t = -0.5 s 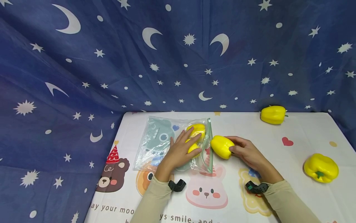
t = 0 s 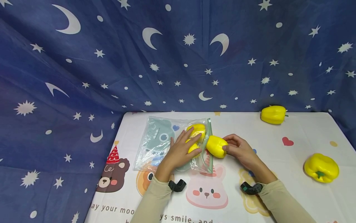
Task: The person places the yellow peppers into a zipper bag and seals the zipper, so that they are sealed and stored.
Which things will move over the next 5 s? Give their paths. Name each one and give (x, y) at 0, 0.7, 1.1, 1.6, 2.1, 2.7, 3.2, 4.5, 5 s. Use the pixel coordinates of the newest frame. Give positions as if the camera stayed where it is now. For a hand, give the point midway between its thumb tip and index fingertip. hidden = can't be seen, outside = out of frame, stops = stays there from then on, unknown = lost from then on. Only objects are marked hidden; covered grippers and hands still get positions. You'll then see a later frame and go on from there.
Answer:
yellow pepper: (217, 147) (214, 149) (214, 151) (214, 151) (211, 152) (211, 151) (207, 152) (201, 152) (201, 153)
yellow pepper: (192, 147) (192, 147) (192, 147) (192, 147) (192, 147) (192, 147) (189, 148) (175, 150) (174, 150)
right hand: (222, 143) (217, 144) (218, 146) (219, 145) (218, 148) (219, 150) (216, 151) (213, 154) (213, 153)

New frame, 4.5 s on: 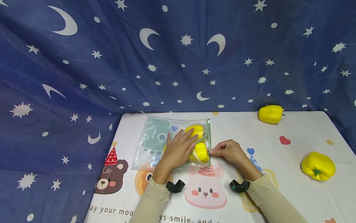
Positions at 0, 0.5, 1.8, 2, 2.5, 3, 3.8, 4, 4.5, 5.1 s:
left hand: (196, 140) (193, 147) (195, 146) (198, 149) (198, 145) (200, 145) (201, 153) (202, 155) (198, 157) (195, 159)
right hand: (211, 153) (211, 153) (211, 154) (211, 154) (211, 154) (211, 155) (218, 153) (226, 153) (250, 151) (306, 144)

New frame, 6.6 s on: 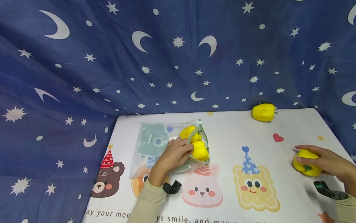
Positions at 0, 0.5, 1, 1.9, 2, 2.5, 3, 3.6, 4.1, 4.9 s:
yellow pepper: (308, 162) (307, 162) (307, 162) (307, 163) (307, 163) (307, 162) (290, 152) (258, 146) (241, 142) (221, 137)
left hand: (188, 154) (190, 154) (197, 150) (200, 153) (197, 152) stops
right hand: (296, 152) (295, 152) (296, 152) (296, 151) (296, 152) (295, 151) (284, 142) (255, 138) (239, 135) (225, 130)

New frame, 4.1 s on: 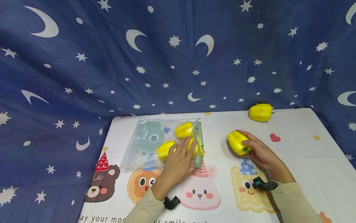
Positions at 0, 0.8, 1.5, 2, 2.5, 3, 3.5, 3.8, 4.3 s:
yellow pepper: (239, 143) (219, 138) (205, 135) (201, 134) (196, 132) (190, 131) (186, 131) (183, 131) (182, 131)
yellow pepper: (185, 130) (185, 130) (185, 130) (181, 129) (177, 128) (172, 126) (168, 126) (165, 126) (164, 126)
left hand: (195, 152) (195, 153) (196, 153) (196, 154) (196, 153) (198, 154) (200, 156) stops
right hand: (237, 136) (223, 131) (214, 130) (211, 132) (206, 132) (201, 133) (198, 135) stops

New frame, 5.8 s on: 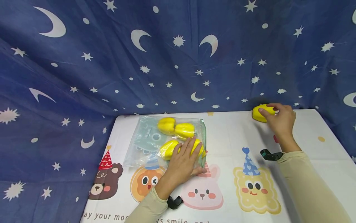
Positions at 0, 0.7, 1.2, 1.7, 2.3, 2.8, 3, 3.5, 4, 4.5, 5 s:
yellow pepper: (264, 113) (264, 113) (263, 113) (251, 117) (239, 122) (230, 126) (228, 128) (221, 131) (215, 133) (210, 135) (208, 136)
right hand: (264, 108) (272, 110) (270, 112) (258, 116) (245, 120) (236, 122) (234, 123) (227, 127) (219, 130) (214, 133) (218, 134)

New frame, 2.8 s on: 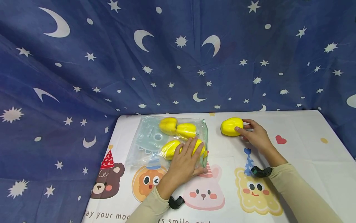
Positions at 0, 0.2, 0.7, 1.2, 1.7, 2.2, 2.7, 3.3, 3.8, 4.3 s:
yellow pepper: (186, 130) (186, 130) (186, 130) (186, 130) (186, 130) (186, 130) (184, 130) (177, 129) (172, 127) (171, 125)
yellow pepper: (232, 127) (230, 128) (223, 131) (217, 133) (212, 136) (210, 136) (207, 135) (197, 131) (192, 129) (193, 130)
yellow pepper: (169, 126) (169, 126) (169, 126) (169, 126) (169, 126) (169, 126) (166, 126) (158, 126) (152, 126) (152, 126)
right hand: (238, 123) (236, 124) (228, 128) (221, 130) (216, 134) (220, 135) (217, 137) (208, 135) (202, 133) (206, 133)

